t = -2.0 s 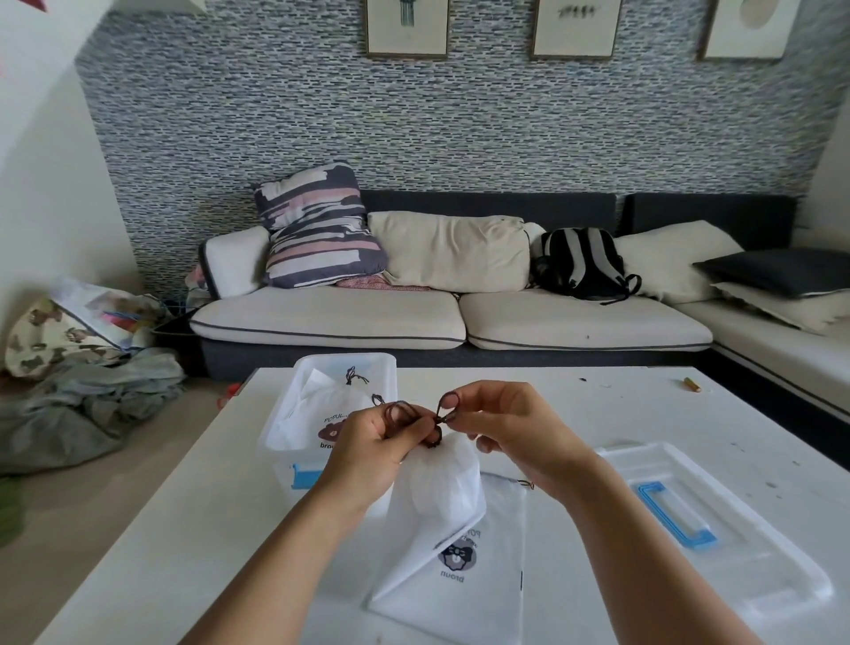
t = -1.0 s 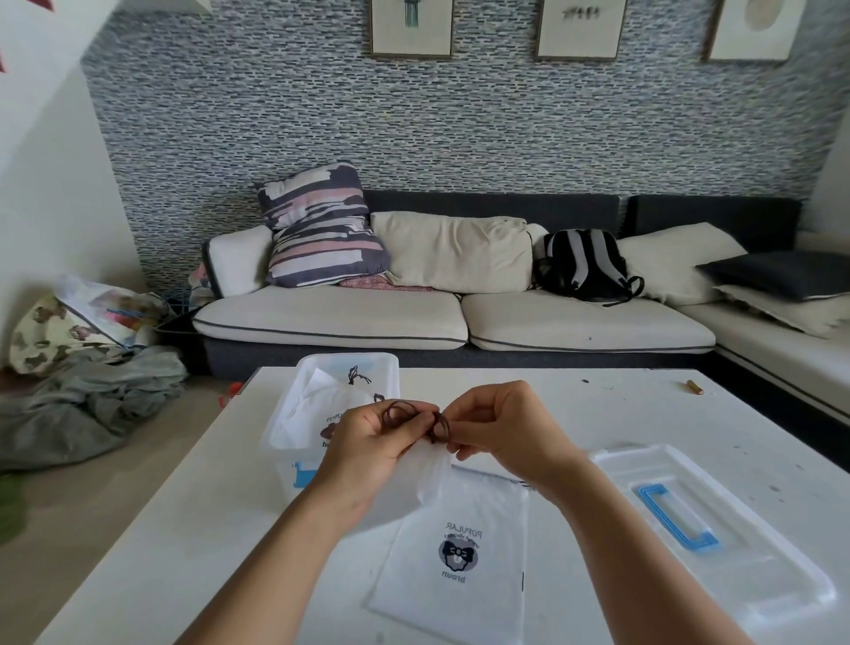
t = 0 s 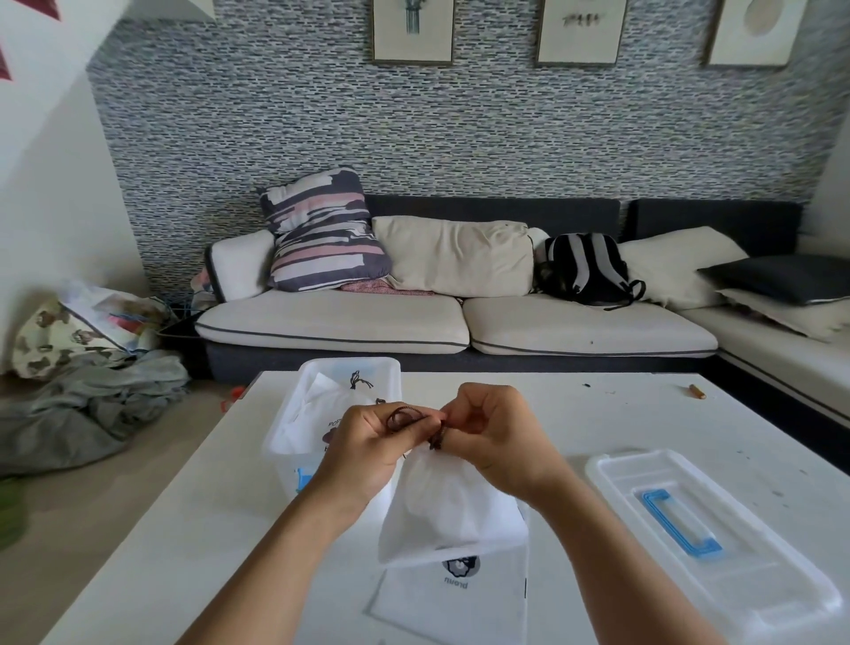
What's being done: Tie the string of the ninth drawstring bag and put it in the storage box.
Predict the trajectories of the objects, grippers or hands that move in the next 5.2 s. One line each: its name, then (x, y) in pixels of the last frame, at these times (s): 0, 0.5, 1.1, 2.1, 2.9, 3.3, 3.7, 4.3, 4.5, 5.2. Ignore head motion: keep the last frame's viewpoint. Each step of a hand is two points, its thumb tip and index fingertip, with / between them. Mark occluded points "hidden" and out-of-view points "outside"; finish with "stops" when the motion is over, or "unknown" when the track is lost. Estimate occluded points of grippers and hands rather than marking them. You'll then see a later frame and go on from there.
white drawstring bag with brown bear: (448, 509) (424, 532) (449, 507) (469, 513) (453, 520) (461, 513) (449, 509) (452, 527) (438, 491) (439, 518)
left hand: (437, 423)/(444, 418) (435, 423)/(440, 421) (429, 423)/(431, 417) (429, 421)/(438, 413) (424, 426)/(430, 413) (421, 423)/(429, 422) (427, 425)/(438, 437) (426, 424)/(438, 428) (426, 426)/(444, 433) (417, 414)/(426, 434)
right hand: (436, 437)/(455, 437) (436, 442)/(430, 423) (440, 429)/(438, 434) (443, 395)/(436, 421) (446, 433)/(437, 442) (443, 420)/(437, 439) (437, 422)/(431, 437) (441, 417)/(443, 435) (439, 417)/(439, 435) (443, 415)/(446, 437)

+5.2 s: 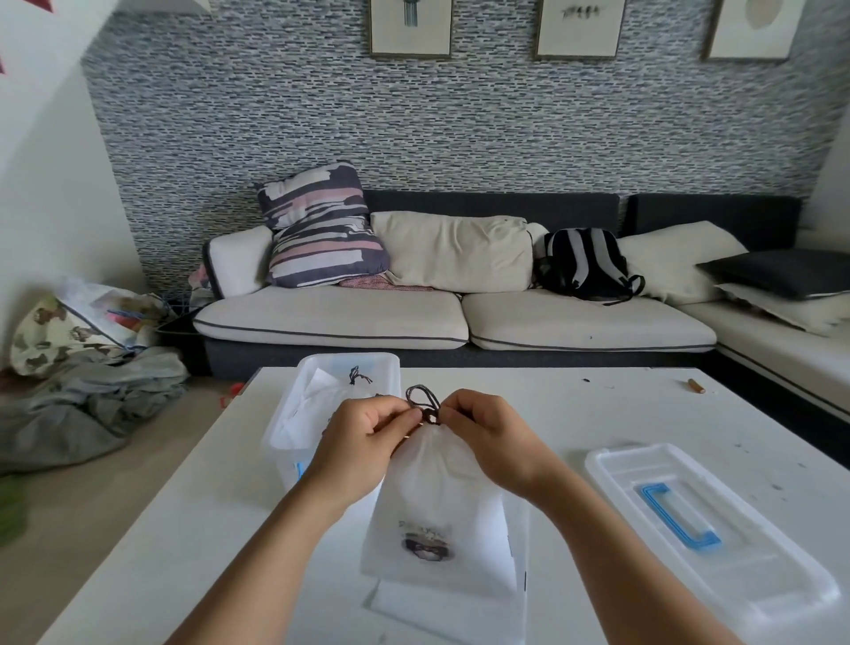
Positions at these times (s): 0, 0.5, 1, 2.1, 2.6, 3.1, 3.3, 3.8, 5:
white drawstring bag with brown bear: (438, 512) (443, 512) (457, 500) (443, 477) (451, 474) (455, 493) (452, 500) (463, 492) (498, 514)
left hand: (416, 408)/(425, 428) (415, 415)/(420, 411) (427, 421)/(431, 405) (428, 420)/(452, 424) (442, 438)/(464, 426) (448, 431)/(450, 425) (445, 425)/(445, 428) (427, 419)/(442, 408) (361, 392)/(381, 392)
right hand: (442, 410)/(445, 431) (435, 419)/(434, 438) (434, 410)/(434, 432) (446, 406)/(448, 422) (450, 403)/(439, 415) (455, 413)/(468, 437) (450, 420)/(469, 440) (448, 419)/(463, 442) (461, 405)/(458, 391)

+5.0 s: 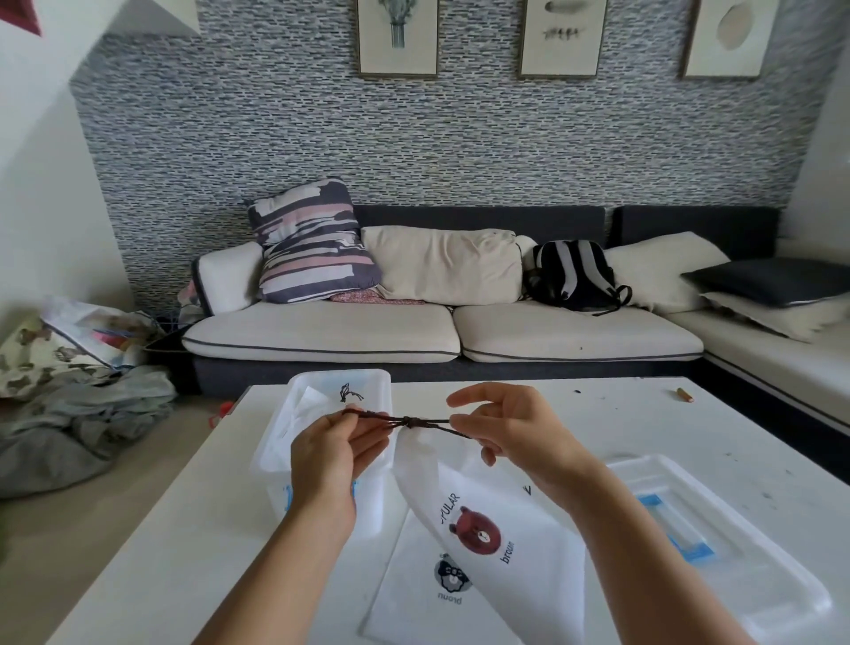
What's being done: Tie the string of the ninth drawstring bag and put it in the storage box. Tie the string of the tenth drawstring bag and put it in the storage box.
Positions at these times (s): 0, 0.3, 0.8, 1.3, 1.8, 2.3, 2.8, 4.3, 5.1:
white drawstring bag with brown bear: (489, 535) (485, 528) (434, 540) (333, 419) (357, 422) (315, 431) (334, 432) stops
white drawstring bag with pink bear and black bow: (444, 576) (444, 576) (444, 576) (444, 576) (444, 576) (444, 576) (444, 576) (476, 529) (421, 527)
left hand: (351, 412)/(371, 412) (379, 428)/(396, 420) (359, 421)/(387, 425) (304, 447)/(305, 431) (296, 436)/(287, 454) (307, 459)/(308, 472) (313, 448)/(311, 453) (369, 412)/(356, 457) (343, 423)/(351, 435)
right hand: (451, 424)/(448, 410) (434, 450)/(448, 420) (380, 503)/(393, 437) (372, 354)/(391, 377) (324, 431)/(327, 414) (308, 486)/(328, 433) (381, 380)/(391, 394) (511, 397)/(504, 420) (515, 431)/(517, 443)

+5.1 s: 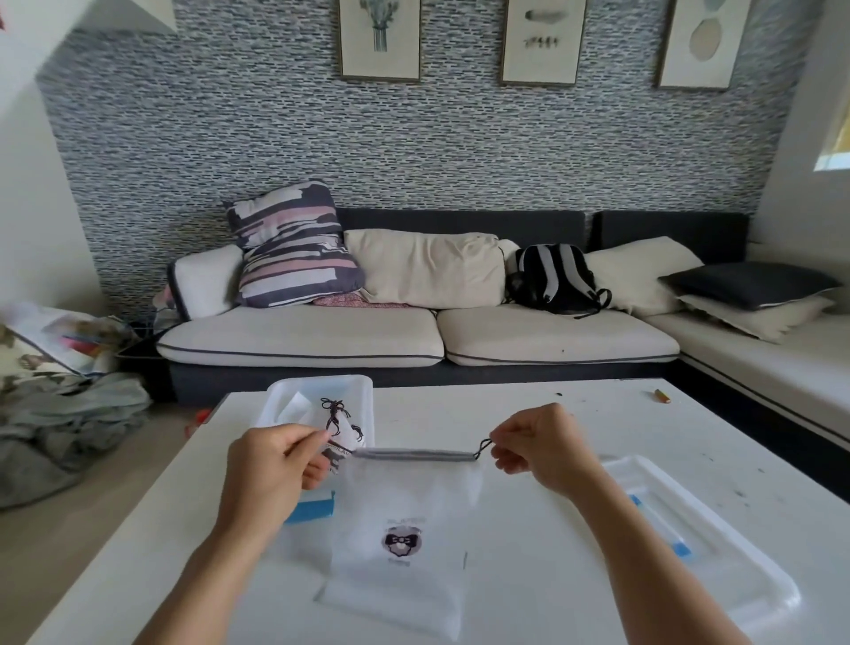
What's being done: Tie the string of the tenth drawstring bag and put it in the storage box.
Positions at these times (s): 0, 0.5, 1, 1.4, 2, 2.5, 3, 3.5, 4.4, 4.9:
white drawstring bag with pink bear and black bow: (402, 537) (420, 522) (405, 506) (417, 516) (416, 567) (427, 570) (435, 581) (436, 580) (417, 553) (475, 579)
left hand: (321, 433)/(330, 445) (299, 430)/(306, 447) (235, 444)/(223, 438) (212, 468)/(193, 458) (358, 408)/(366, 401) (398, 424)/(403, 418) (424, 445)/(431, 445) (437, 450)/(439, 456) (398, 412)/(405, 421) (406, 426)/(404, 424)
right hand: (496, 438)/(499, 450) (514, 406)/(509, 421) (559, 423)/(556, 414) (568, 436)/(577, 430) (490, 410)/(489, 406) (462, 413)/(456, 417) (419, 436)/(417, 438) (423, 434)/(411, 444) (420, 442)/(431, 461) (429, 432)/(417, 427)

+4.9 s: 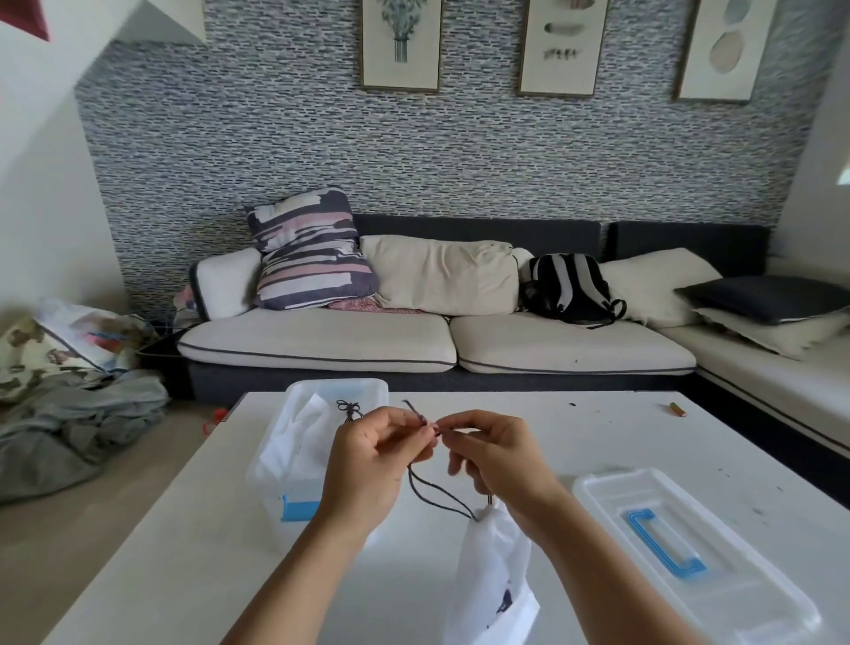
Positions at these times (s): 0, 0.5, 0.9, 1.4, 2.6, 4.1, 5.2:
white drawstring bag with pink bear and black bow: (491, 582) (449, 606) (431, 584) (452, 520) (436, 573) (420, 587) (434, 588)
left hand: (426, 430)/(423, 428) (408, 414)/(411, 410) (405, 410)/(410, 408) (302, 417)/(299, 414) (436, 480)/(434, 497) (436, 459)/(451, 482) (429, 466)/(440, 473)
right hand: (448, 437)/(436, 431) (449, 431)/(438, 445) (485, 395)/(492, 418) (552, 409)/(573, 425) (443, 510)/(446, 501) (435, 482)/(431, 470) (448, 440)/(447, 452)

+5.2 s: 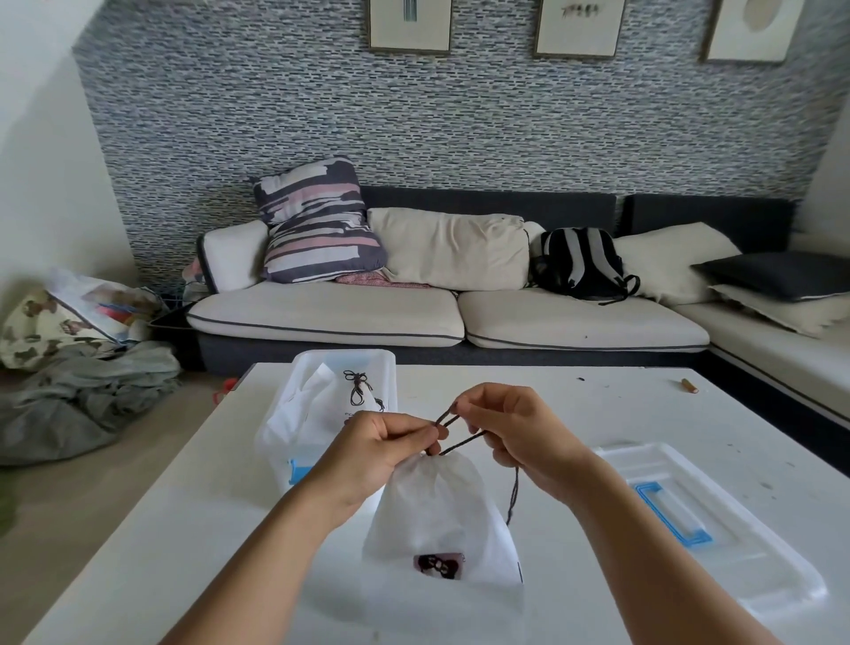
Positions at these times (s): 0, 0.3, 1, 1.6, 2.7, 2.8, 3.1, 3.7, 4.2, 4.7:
white drawstring bag with pink bear and black bow: (441, 548) (426, 553) (477, 561) (463, 499) (436, 507) (436, 493) (415, 481) (465, 508) (463, 543) (451, 541)
left hand: (436, 430)/(448, 438) (431, 429)/(438, 454) (451, 435)/(465, 462) (404, 408)/(439, 430) (430, 407)/(446, 416) (427, 409)/(444, 417) (430, 412)/(431, 397) (435, 420)/(440, 415) (422, 421)/(432, 411) (436, 422)/(444, 415)
right hand: (457, 406)/(455, 418) (480, 440)/(485, 450) (450, 417)/(445, 424) (454, 415)/(449, 420) (448, 426)/(443, 437) (447, 427)/(450, 440) (440, 426)/(441, 426) (432, 442)/(433, 439) (422, 431)/(438, 448) (438, 450)/(444, 449)

